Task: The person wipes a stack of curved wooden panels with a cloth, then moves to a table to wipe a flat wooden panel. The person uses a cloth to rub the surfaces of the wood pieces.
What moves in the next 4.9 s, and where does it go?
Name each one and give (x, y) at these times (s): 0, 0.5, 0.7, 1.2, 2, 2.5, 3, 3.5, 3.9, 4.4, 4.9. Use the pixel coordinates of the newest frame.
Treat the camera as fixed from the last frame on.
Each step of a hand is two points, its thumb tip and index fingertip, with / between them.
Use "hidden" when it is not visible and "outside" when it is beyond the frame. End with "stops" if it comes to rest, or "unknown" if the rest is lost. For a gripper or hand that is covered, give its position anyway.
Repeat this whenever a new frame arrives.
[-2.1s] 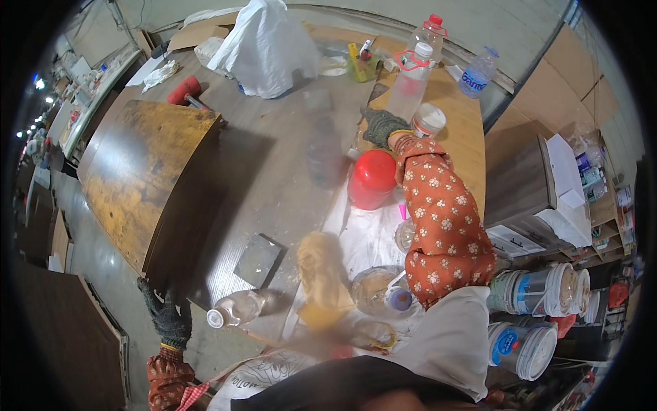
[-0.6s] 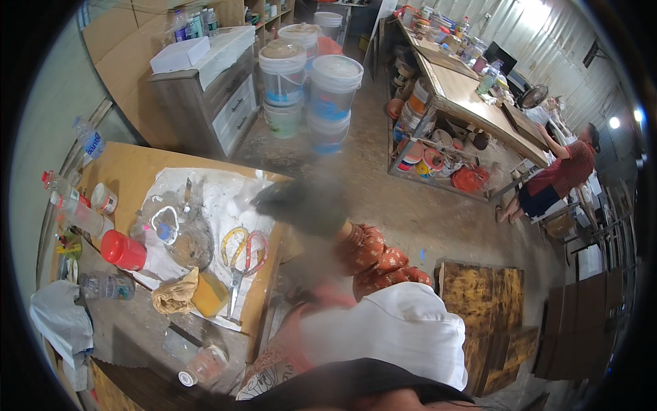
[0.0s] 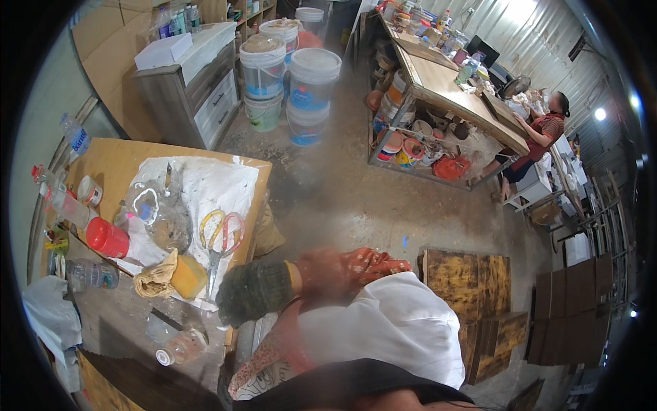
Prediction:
clear cut-off plastic bottle top: (222, 301) (271, 263) (314, 237) (380, 166) (295, 252) (246, 321) (220, 318) (228, 290) (232, 303) (220, 251) (228, 240)
scissors with red and yellow handles: (217, 250) (217, 250) (217, 250) (217, 250) (217, 250) (217, 250) (217, 250) (210, 263) (222, 265) (282, 199) (267, 216)
left hand: (205, 348)/(184, 349) (238, 327)/(206, 321) (322, 261)/(296, 225) (376, 177)/(370, 154) (301, 247)/(285, 232) (256, 306)/(239, 306) (225, 300)/(211, 300) (238, 282)/(224, 279) (236, 284)/(224, 279) (225, 255)/(207, 253) (225, 242)/(209, 238)
right hand: (237, 320)/(235, 312) (293, 275)/(288, 271) (335, 245)/(331, 246) (410, 181)/(410, 171) (322, 245)/(307, 238) (264, 282)/(257, 284) (220, 239)/(208, 240) (205, 250)/(208, 244) (225, 248)/(217, 246) (300, 208)/(285, 198) (287, 238)/(264, 205)

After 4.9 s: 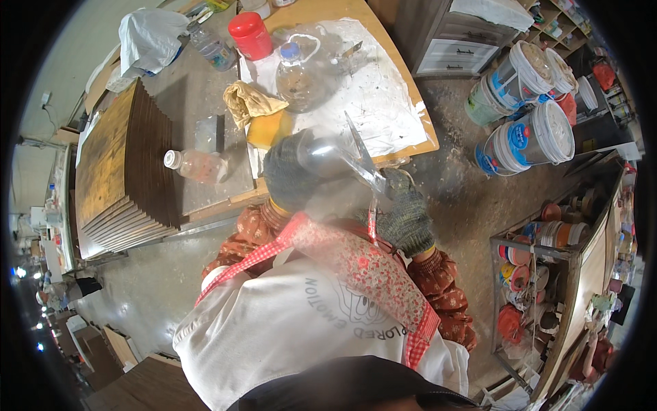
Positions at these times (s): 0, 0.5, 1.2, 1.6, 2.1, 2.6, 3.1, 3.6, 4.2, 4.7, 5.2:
clear cut-off plastic bottle top: (323, 154) (327, 168) (321, 165) (295, 159) (290, 178) (271, 172) (380, 168) (530, 260) (559, 333) (573, 357) (567, 377)
scissors with red and yellow handles: (374, 180) (363, 178) (382, 181) (392, 148) (366, 114) (366, 114) (366, 114) (366, 114) hidden hidden hidden
narrow flat putty scraper: (351, 50) (351, 50) (351, 50) (351, 50) (351, 50) (448, 185) (492, 297) (502, 352) (504, 388) (505, 410) outside
left hand: (319, 151)/(313, 133) (316, 166)/(307, 145) (338, 168)/(333, 162) (306, 161)/(300, 151) (293, 177)/(285, 160) (302, 167)/(296, 149) (401, 189)/(400, 165) (519, 275)/(531, 260) (553, 338)/(560, 335) (565, 364)/(570, 359) (562, 379)/(567, 377)
right hand: (363, 213)/(385, 171) (363, 203)/(368, 167) (376, 200)/(380, 181) (382, 155)/(391, 146) (368, 75)/(371, 64) (338, 41)/(345, 41) (511, 220)/(503, 221) (498, 362)/(495, 360) (500, 394)/(500, 392) outside outside

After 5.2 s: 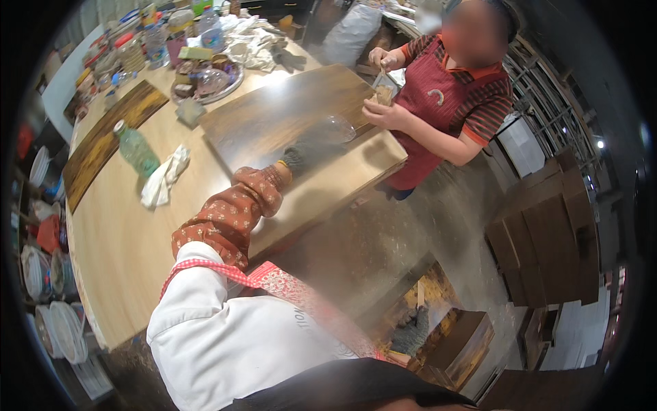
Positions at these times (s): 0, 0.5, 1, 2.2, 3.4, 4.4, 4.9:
clear cut-off plastic bottle top: (338, 130) (358, 103) (352, 110) (345, 111) (230, 179) (230, 179) (174, 237)
narrow flat putty scraper: (421, 294) (431, 275) (421, 279) (416, 272) (364, 153) (384, 169) (370, 158)
plastic cup of tan putty: (383, 95) (383, 95) (383, 95) (383, 95) (383, 95) (347, 167) (345, 172)
left hand: (343, 150)/(340, 127) (364, 124)/(365, 112) (360, 134)/(357, 125) (352, 138)/(355, 126) (196, 224)/(171, 208) (355, 187)/(330, 171) (187, 237)/(152, 244)
right hand: (426, 309)/(420, 308) (434, 290)/(429, 290) (419, 294)/(416, 298) (425, 284)/(415, 289) (384, 153)/(377, 154) (405, 166)/(398, 169) (391, 154)/(383, 158)

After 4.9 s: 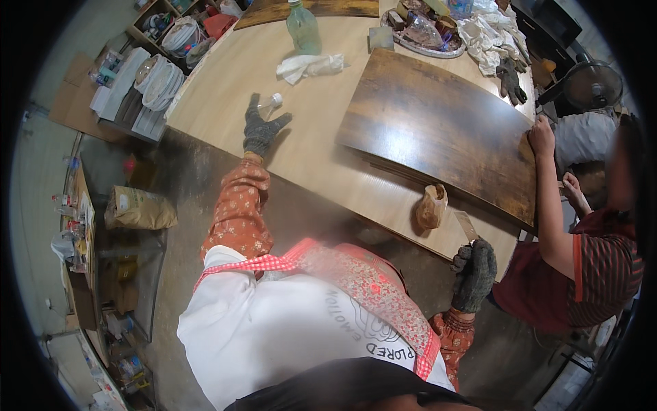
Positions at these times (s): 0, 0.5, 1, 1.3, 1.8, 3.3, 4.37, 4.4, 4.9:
clear cut-off plastic bottle top: (267, 106) (309, 89) (350, 76) stops
narrow flat putty scraper: (467, 227) (472, 262) (458, 251) (464, 215) (464, 233) (433, 239) (426, 233) (426, 234) (420, 230)
plastic cup of tan putty: (431, 208) (431, 208) (431, 208) (431, 208) (433, 210) (438, 238) (417, 229) stops
left hand: (285, 116)/(257, 97) (321, 75)/(320, 61) (308, 103)/(298, 85) (366, 204)/(373, 186) (428, 198)/(423, 210) (416, 246)/(411, 243) (412, 233)/(430, 207) (413, 233)/(431, 207) (408, 236)/(425, 212)
right hand: (483, 247)/(474, 241) (478, 283)/(473, 276) (466, 274)/(461, 266) (477, 241)/(472, 233) (476, 256)/(470, 246) (426, 272)/(442, 248) (425, 257)/(429, 251) stops

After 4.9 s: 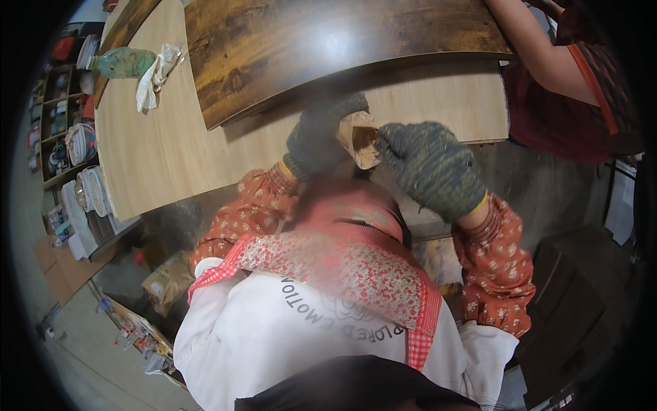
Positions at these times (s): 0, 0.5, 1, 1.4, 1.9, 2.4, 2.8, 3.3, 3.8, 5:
narrow flat putty scraper: (368, 135) (340, 136) (323, 142) (323, 147) (297, 166) (275, 183) (244, 194) (226, 219) (207, 253) (178, 250)
plastic cup of tan putty: (360, 140) (335, 143) (322, 141) (318, 148) (288, 166) (260, 177) (236, 189) (222, 214) (225, 246) (195, 239)
left hand: (362, 148)/(363, 109) (350, 150)/(347, 112) (337, 150)/(331, 118) (328, 158)/(327, 123) (300, 158)/(289, 127) (292, 179)/(267, 135) (268, 184)/(247, 167) (245, 197)/(240, 193) (238, 228)/(248, 228) (211, 229)/(210, 218)
right hand: (395, 165)/(395, 154) (357, 153)/(354, 142) (362, 182)/(360, 160) (362, 168)/(359, 148) (324, 185)/(315, 177) (305, 194)/(287, 187) (280, 205)/(264, 193) (273, 237)/(260, 228) (249, 276)/(234, 273) (202, 262)/(181, 243)

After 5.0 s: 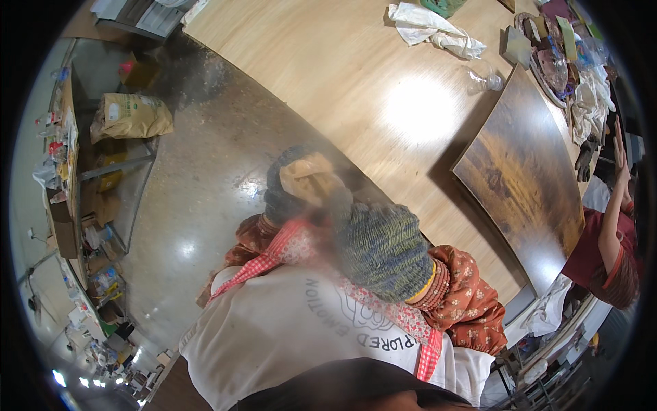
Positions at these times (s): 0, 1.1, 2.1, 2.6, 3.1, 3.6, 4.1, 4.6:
narrow flat putty scraper: (321, 188) (307, 189) (308, 185) (307, 188) (331, 178) (343, 163) (362, 155) (420, 176)
plastic cup of tan putty: (308, 178) (294, 183) (296, 178) (294, 180) (312, 170) (324, 159) (345, 150) (391, 154)
left hand: (317, 180)/(323, 171) (306, 182)/(314, 174) (310, 181)/(317, 166) (307, 185)/(315, 165) (306, 175)/(318, 163) (320, 138)/(343, 129) (343, 126)/(368, 137) (400, 146)/(409, 126)
right hand: (346, 227)/(340, 193) (328, 211)/(324, 183) (335, 211)/(343, 203) (346, 202)/(355, 200) (358, 202)/(354, 180) (360, 193)/(358, 178) (383, 199)/(376, 175) (435, 193)/(423, 189)

